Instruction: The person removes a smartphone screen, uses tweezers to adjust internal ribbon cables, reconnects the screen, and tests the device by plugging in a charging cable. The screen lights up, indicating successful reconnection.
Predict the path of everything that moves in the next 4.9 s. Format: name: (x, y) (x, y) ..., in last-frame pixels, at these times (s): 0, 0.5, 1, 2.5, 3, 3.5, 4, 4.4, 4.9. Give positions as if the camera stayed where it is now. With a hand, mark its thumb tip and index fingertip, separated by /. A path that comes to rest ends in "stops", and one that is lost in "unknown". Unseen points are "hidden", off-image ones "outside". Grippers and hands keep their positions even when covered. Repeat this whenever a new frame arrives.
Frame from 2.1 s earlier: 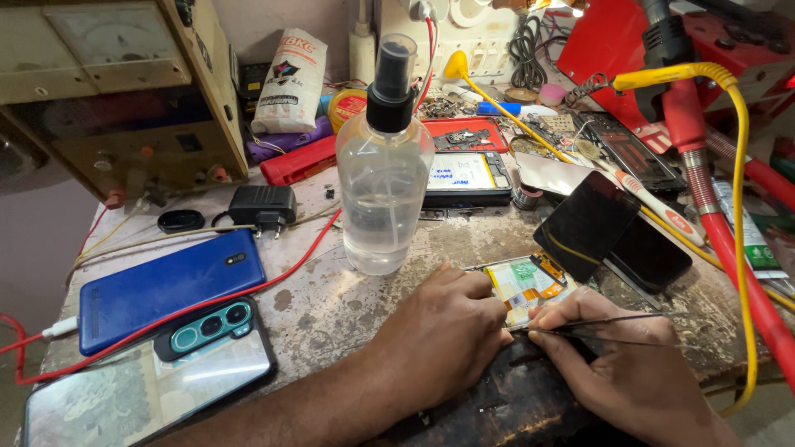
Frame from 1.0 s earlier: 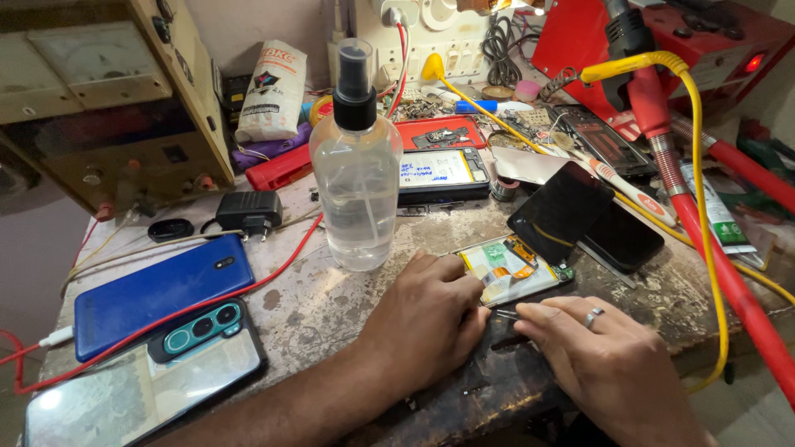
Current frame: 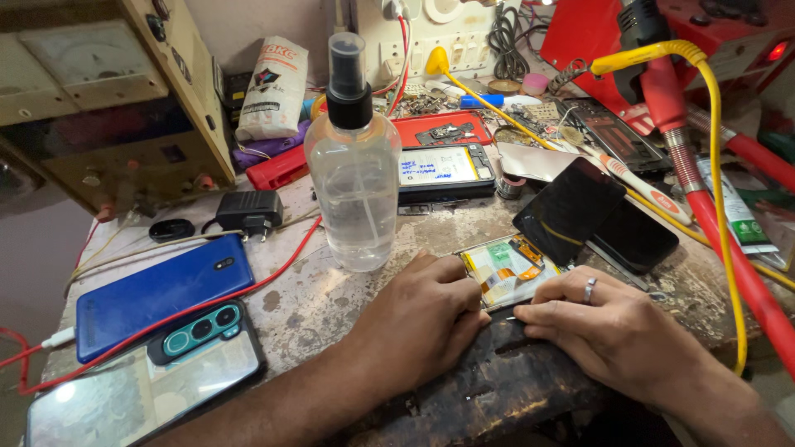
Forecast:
right hand: (533, 332)/(522, 316) (537, 320)/(526, 300) (523, 322)/(522, 306) (523, 317)/(517, 302) (518, 319)/(514, 304) (514, 314)/(510, 303) (513, 310)/(508, 296) stops

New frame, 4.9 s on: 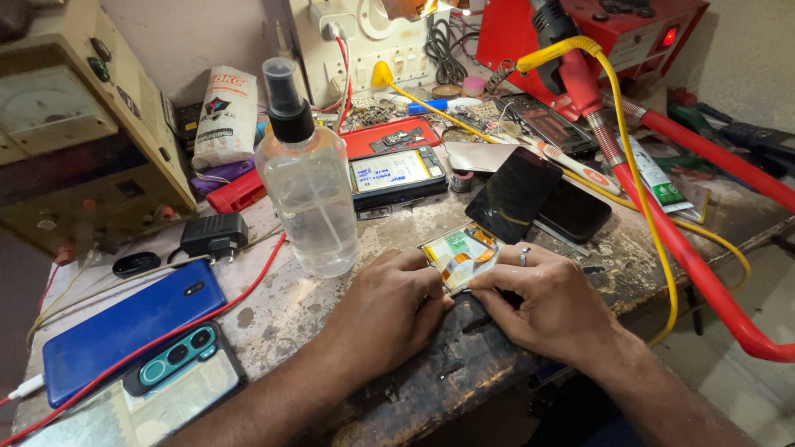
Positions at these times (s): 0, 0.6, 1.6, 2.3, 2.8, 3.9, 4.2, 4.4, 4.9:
right hand: (481, 293)/(474, 280) (479, 296)/(474, 282) (479, 294)/(475, 280) (478, 294)/(474, 281) (478, 295)/(474, 281) (475, 298)/(471, 285) (472, 299)/(471, 289) (473, 300)/(468, 288) (528, 294)/(531, 277)

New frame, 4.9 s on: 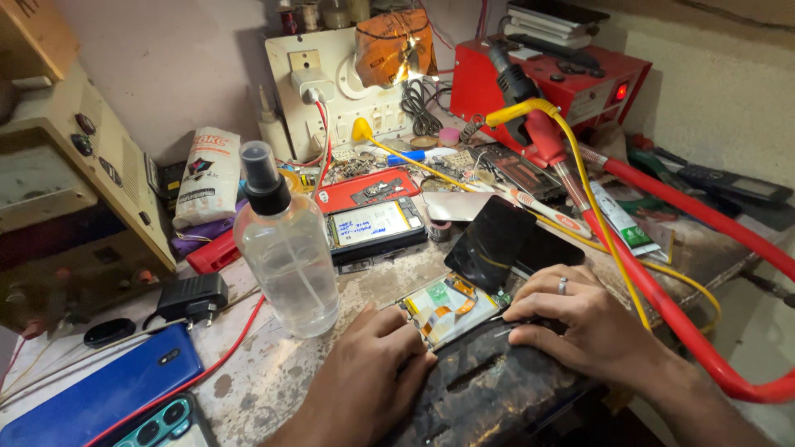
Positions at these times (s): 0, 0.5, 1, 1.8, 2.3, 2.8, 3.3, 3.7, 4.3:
black smartphone screen panel: (491, 243) (491, 243) (490, 242) (434, 176) (441, 180) (438, 187) (420, 178) (427, 180) (419, 168)
opened phone body with ribbon cables: (447, 312) (447, 312) (448, 313) (433, 296) (436, 293) (438, 291) (438, 291) (431, 288) (426, 282)
metal tweezers: (509, 330) (550, 303) stops
left hand: (432, 360)/(413, 362) (434, 370)/(415, 362) (435, 370)/(418, 364) (432, 355)/(409, 335) (432, 352)/(412, 333) (416, 249)/(389, 219) (410, 232)/(408, 247) (409, 229)/(405, 242) (399, 214)/(402, 217)
right hand: (514, 338)/(516, 320) (533, 277)/(543, 246) (497, 249)/(525, 190) (476, 148)/(482, 112) (485, 153)/(489, 122) (479, 156)/(481, 123) (472, 261)/(475, 247) (453, 298)/(446, 272) (452, 214)/(441, 209)

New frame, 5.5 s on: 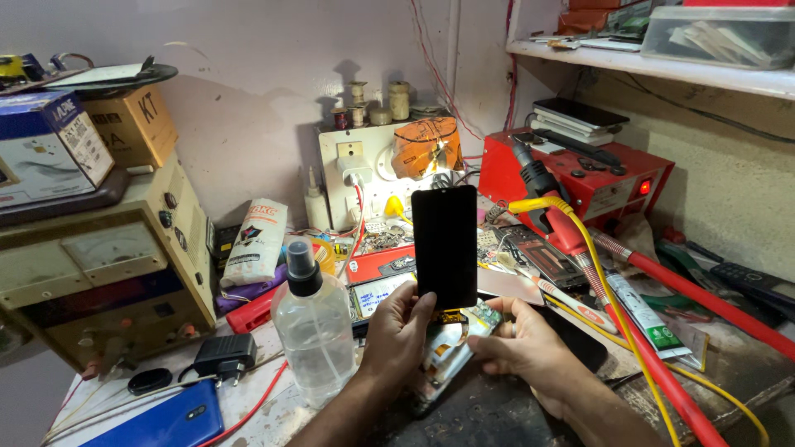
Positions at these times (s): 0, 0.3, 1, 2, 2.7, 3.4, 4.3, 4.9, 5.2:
black smartphone screen panel: (446, 247) (443, 215) (430, 199) (430, 191) (434, 195) (433, 198) (437, 188) stops
opened phone body with ribbon cables: (452, 351) (491, 334) (470, 289) stops
left hand: (435, 292)/(440, 301) (436, 266)/(440, 268) (422, 238)/(420, 237) (425, 231)/(421, 227) (425, 233)/(421, 232) (425, 235)/(422, 234) (430, 223)/(425, 220) stops
right hand: (470, 335)/(480, 315) (496, 284)/(484, 281) (466, 253)/(461, 264) (466, 252)/(450, 257) (467, 250)/(452, 255) (466, 252)/(452, 258) (467, 247)/(449, 243) stops

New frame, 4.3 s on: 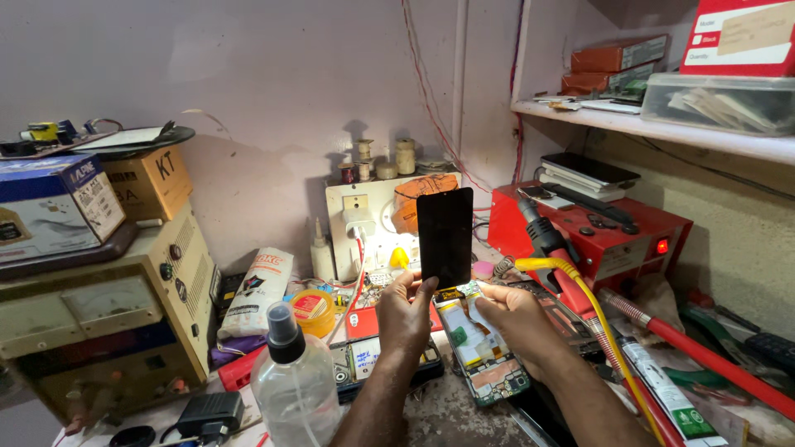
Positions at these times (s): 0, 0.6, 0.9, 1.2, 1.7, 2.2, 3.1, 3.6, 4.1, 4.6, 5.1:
black smartphone screen panel: (445, 238) (441, 238) (439, 239) (446, 246) (443, 243) (442, 243) (449, 239) (442, 253) (441, 256) (444, 240) (444, 248)
left hand: (437, 275)/(432, 271) (436, 279)/(436, 277) (435, 278)/(435, 276) (437, 282)/(437, 280) (436, 281)/(438, 282) (437, 279)/(437, 280) (443, 275)/(444, 274) (434, 293)/(434, 293) (433, 296)/(430, 299) (433, 280)/(429, 280) (434, 281)/(427, 282)
right hand: (475, 300)/(457, 295) (476, 301)/(455, 296) (475, 301)/(452, 293) (476, 305)/(457, 308) (477, 306)/(460, 311) (479, 305)/(461, 311) (475, 306)/(459, 313) (481, 311)/(473, 324) (478, 311)/(470, 324) (473, 305)/(454, 303) (475, 304)/(456, 302)

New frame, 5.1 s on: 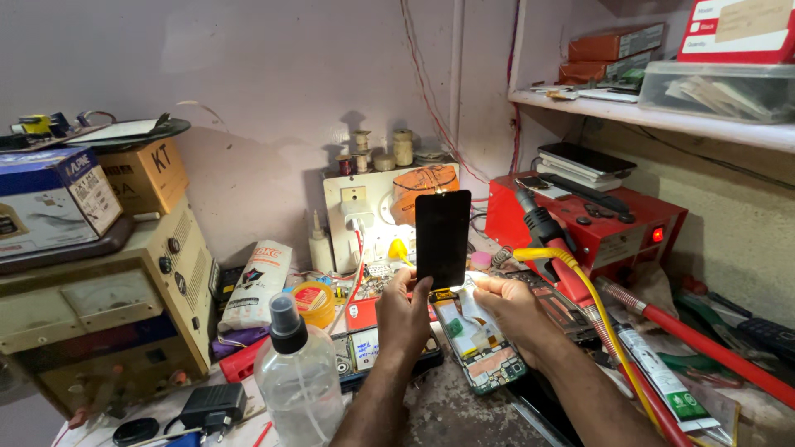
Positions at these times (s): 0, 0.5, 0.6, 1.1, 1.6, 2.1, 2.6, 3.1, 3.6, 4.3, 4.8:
black smartphone screen panel: (442, 240) (440, 249) (438, 249) (435, 252) (435, 252) (432, 250) (445, 244) (453, 256) (453, 255) (499, 302) (487, 300)
opened phone body with ribbon cables: (478, 339) (482, 346) (481, 345) (481, 345) (480, 345) (478, 346) (480, 351) (466, 375) (472, 393) (490, 445) (479, 445)
red charging cable: (358, 281) (358, 281) (358, 281) (358, 281) (358, 281) (358, 281) (358, 281) (358, 281) (358, 281) (351, 308) (394, 320)
blue smartphone: (183, 441) (183, 441) (183, 441) (183, 441) (183, 441) (183, 441) (183, 441) (183, 441) (183, 441) (183, 441) outside
left hand: (432, 272)/(426, 273) (429, 289)/(428, 290) (428, 288)/(425, 287) (426, 293)/(424, 290) (424, 290)/(422, 289) (425, 289)/(423, 290) (434, 282)/(430, 286) (444, 299)/(440, 295) (449, 305)/(449, 300) (478, 363)/(477, 358) (467, 359)/(467, 353)
right hand: (473, 295)/(455, 293) (476, 301)/(463, 306) (476, 301)/(463, 303) (475, 303)/(463, 309) (472, 302)/(459, 307) (472, 302)/(456, 302) (478, 309)/(456, 283) (470, 316)/(460, 308) (500, 289)/(493, 287) (367, 292)/(362, 297) (465, 265)/(438, 260)

